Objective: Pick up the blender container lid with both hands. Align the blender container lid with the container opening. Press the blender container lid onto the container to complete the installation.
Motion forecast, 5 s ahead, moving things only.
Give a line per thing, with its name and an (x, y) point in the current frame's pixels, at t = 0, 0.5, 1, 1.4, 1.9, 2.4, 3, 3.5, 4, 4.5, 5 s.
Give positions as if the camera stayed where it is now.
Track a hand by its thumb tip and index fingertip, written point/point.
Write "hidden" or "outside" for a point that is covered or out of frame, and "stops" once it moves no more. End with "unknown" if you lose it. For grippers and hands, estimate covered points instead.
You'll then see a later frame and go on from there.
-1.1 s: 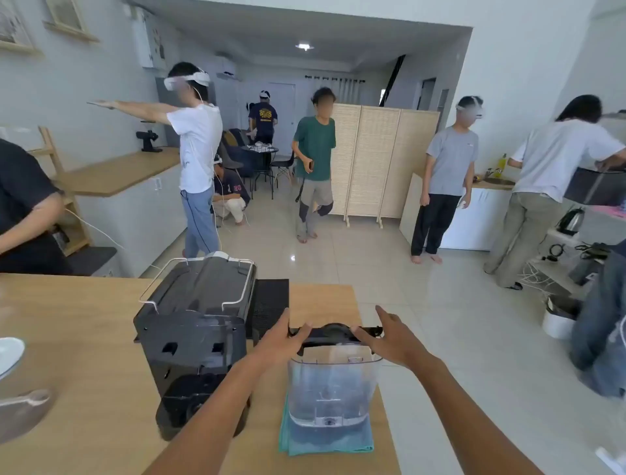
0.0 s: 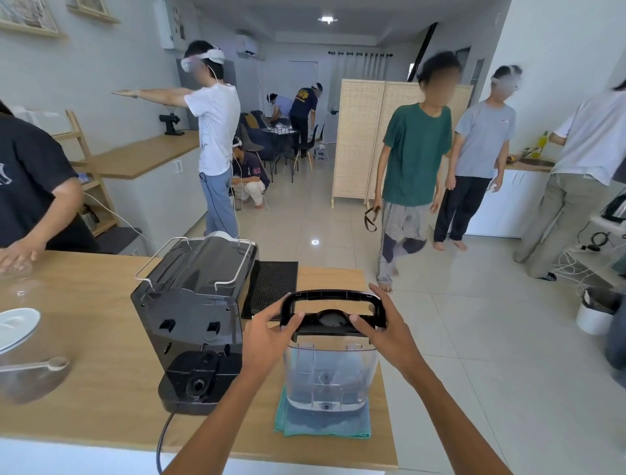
clear water tank with black lid: (330, 360) (330, 359) (330, 363) (331, 363) (332, 361) (326, 352) (229, 345) (156, 336) (141, 330) (155, 340) (156, 343)
left hand: (300, 316)/(292, 298) (302, 295)/(297, 290) (311, 319)/(298, 293) (320, 332)/(299, 297) (318, 369)/(298, 303) (309, 361)/(284, 289) (210, 356)/(174, 281) (148, 341)/(119, 276) (132, 328)/(115, 271) (149, 341)/(135, 288) (150, 340)/(128, 291)
right hand: (353, 315)/(370, 284) (363, 300)/(376, 280) (359, 325)/(376, 294) (355, 338)/(375, 302) (346, 368)/(372, 308) (347, 360)/(372, 297) (256, 354)/(298, 282) (173, 339)/(237, 275) (166, 329)/(225, 271) (167, 339)/(225, 283) (173, 340)/(229, 287)

